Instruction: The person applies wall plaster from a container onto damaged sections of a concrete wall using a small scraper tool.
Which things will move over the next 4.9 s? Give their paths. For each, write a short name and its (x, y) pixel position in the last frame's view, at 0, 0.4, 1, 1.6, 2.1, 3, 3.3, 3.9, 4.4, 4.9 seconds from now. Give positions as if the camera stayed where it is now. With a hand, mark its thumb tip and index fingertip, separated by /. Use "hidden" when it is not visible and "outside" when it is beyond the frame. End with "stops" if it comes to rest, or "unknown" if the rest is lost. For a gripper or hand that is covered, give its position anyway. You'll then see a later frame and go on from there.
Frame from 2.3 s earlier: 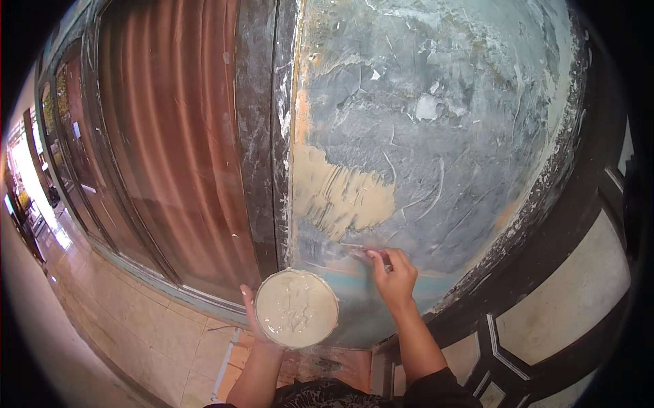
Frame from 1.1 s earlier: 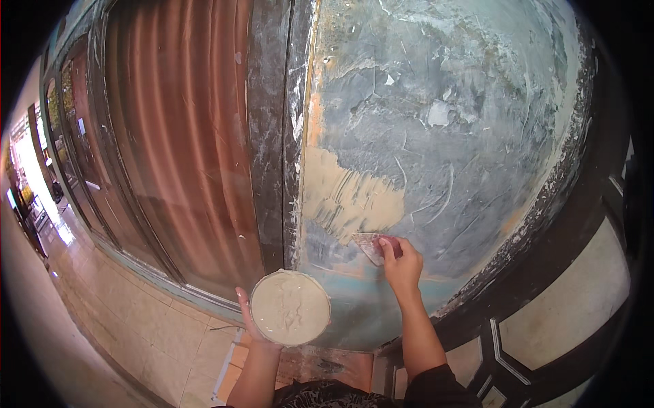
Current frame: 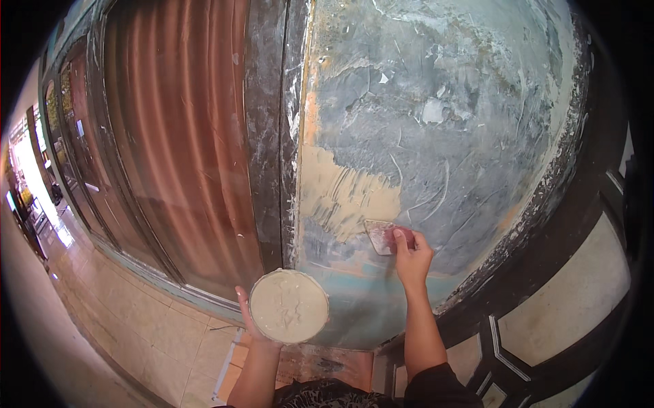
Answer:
red plastic scraper: (387, 237) (389, 239) (353, 282) (348, 295) (352, 296) (395, 245) (397, 241) (395, 241) (405, 238) (408, 239)
right hand: (394, 232)/(396, 233) (394, 235)/(398, 236) (365, 307)/(360, 295) (357, 319)/(352, 311) (360, 321)/(355, 311) (402, 240)/(409, 241) (404, 235)/(410, 236) (404, 234)/(408, 237) (411, 232)/(415, 235) (416, 233)/(417, 235)

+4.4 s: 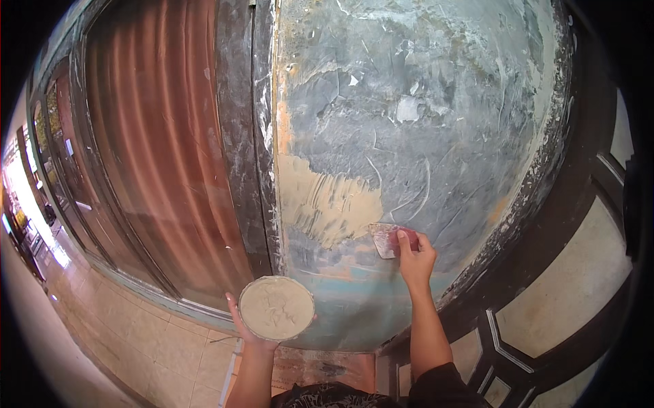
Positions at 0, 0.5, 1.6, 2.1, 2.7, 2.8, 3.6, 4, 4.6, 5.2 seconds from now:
round plaster container: (276, 308) (276, 308) (279, 310) (279, 309) (302, 308) (310, 308) (332, 300) (355, 290) (371, 297) (368, 290)
red plastic scraper: (391, 240) (394, 240) (399, 237) (402, 232) (372, 285) (374, 299) (426, 256) (444, 242) (438, 267) (441, 267)
left hand: (226, 295)/(274, 276) (225, 296)/(268, 277) (227, 297)/(269, 279) (228, 298)/(267, 280) (248, 291)/(297, 275) (253, 289)/(300, 273) (267, 283)/(327, 261) (276, 265)/(350, 241) (296, 263)/(371, 246) (304, 264)/(368, 248)
right hand: (397, 233)/(401, 236) (402, 234)/(403, 236) (405, 230)/(405, 232) (411, 227)/(411, 228) (377, 258)/(376, 260) (369, 273)/(370, 275) (438, 275)/(435, 263) (461, 275)/(456, 259) (454, 301)/(448, 282) (445, 289)/(452, 270)

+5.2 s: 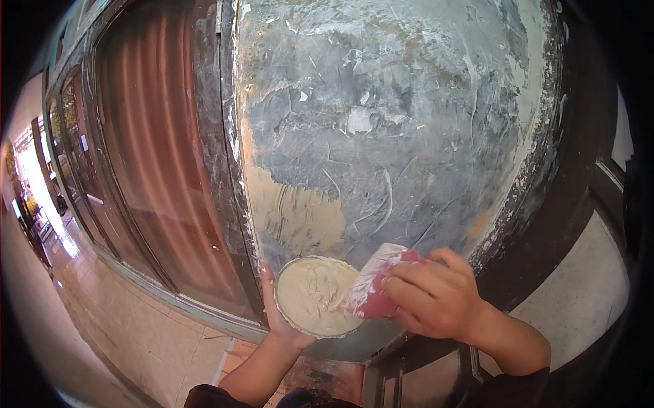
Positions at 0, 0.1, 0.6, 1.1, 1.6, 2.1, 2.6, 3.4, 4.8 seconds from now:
round plaster container: (320, 297) (323, 297) (288, 297) (280, 299) (272, 301) (273, 303) (275, 303) (271, 303) (292, 306)
red plastic scraper: (380, 282) (378, 280) (367, 234) (363, 231) (364, 233) (363, 234) (364, 236) (372, 232) (346, 298)
left hand: (261, 265)/(324, 256) (263, 266)/(325, 258) (235, 270)/(290, 262) unknown
right hand: (386, 305)/(390, 286) (386, 288)/(401, 272) (368, 225)/(389, 223) (366, 225)/(385, 222) (366, 226)/(385, 224) (362, 228)/(382, 227) (361, 232)/(381, 232) (375, 221)/(392, 225) (358, 315)/(350, 307)

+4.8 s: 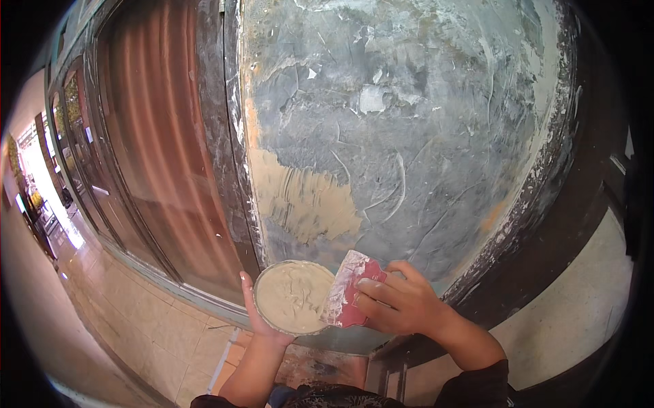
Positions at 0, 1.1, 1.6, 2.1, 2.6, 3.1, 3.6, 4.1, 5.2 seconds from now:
round plaster container: (296, 298) (299, 296) (282, 295) (268, 287) (259, 277) (261, 276) (258, 277) (256, 277) (262, 279)
red plastic scraper: (354, 291) (351, 277) (345, 247) (341, 248) (343, 246) (350, 247) (345, 249) (345, 248) (341, 258)
left hand: (239, 274)/(292, 262) (241, 271)/(294, 260) (231, 273)/(280, 264) (216, 266)/(262, 256) (214, 254)/(261, 248) stops
right hand: (365, 308)/(358, 300) (347, 298)/(358, 280) (348, 245)/(361, 245) (343, 242)/(357, 246) (347, 240)/(361, 248) (355, 243)/(366, 247) (352, 242)/(363, 248) (352, 243)/(360, 248) (346, 251)/(354, 255)

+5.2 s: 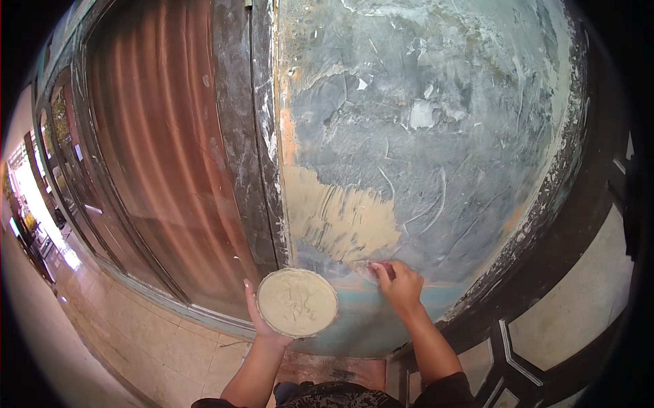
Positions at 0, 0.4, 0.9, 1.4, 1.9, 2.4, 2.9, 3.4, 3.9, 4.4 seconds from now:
round plaster container: (296, 302) (297, 304) (297, 306) (297, 308) (305, 310) (322, 316) (353, 323) (350, 317) (354, 318) (357, 320)
red plastic scraper: (372, 270) (375, 272) (392, 258) (375, 261) (417, 234) (413, 264) (406, 300) (417, 280) (407, 290) (409, 291)
right hand: (377, 264)/(385, 266) (382, 265)/(389, 267) (400, 252)/(406, 255) (380, 254)/(388, 256) (427, 221)/(435, 225) (422, 240)/(421, 246) (399, 285)/(415, 288) (425, 296)/(430, 282) (417, 312)/(419, 300) (417, 315)/(418, 302)

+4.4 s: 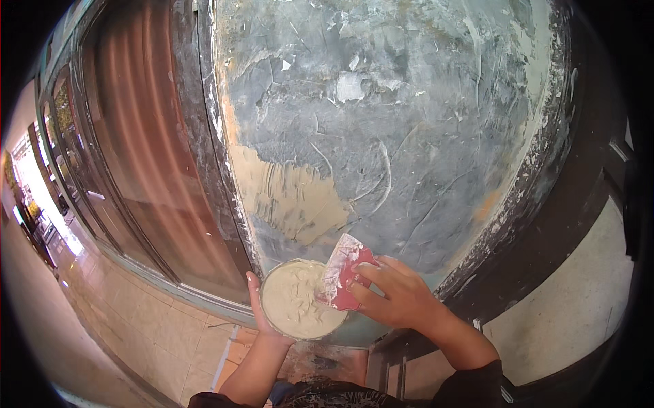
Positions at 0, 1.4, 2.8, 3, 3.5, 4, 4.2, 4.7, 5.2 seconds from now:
round plaster container: (305, 299) (308, 315) (276, 316) (258, 311) (201, 295) (189, 299) (189, 296) (187, 292) (190, 291)
red plastic scraper: (347, 273) (349, 262) (350, 237) (335, 225) (280, 218) (272, 218) (271, 215) (269, 214) (271, 220)
left hand: (245, 274)/(298, 261) (247, 285)/(304, 274) (221, 302)/(264, 284) (204, 300)/(243, 280) (158, 292)/(183, 269) (148, 294)/(172, 273) (148, 291)/(172, 272) (147, 286)/(171, 267) (151, 283)/(174, 266)
right hand: (358, 301)/(354, 285) (350, 289)/(357, 266) (364, 236)/(369, 233) (347, 228)/(350, 220) (285, 219)/(292, 210) (272, 217)/(279, 210) stops

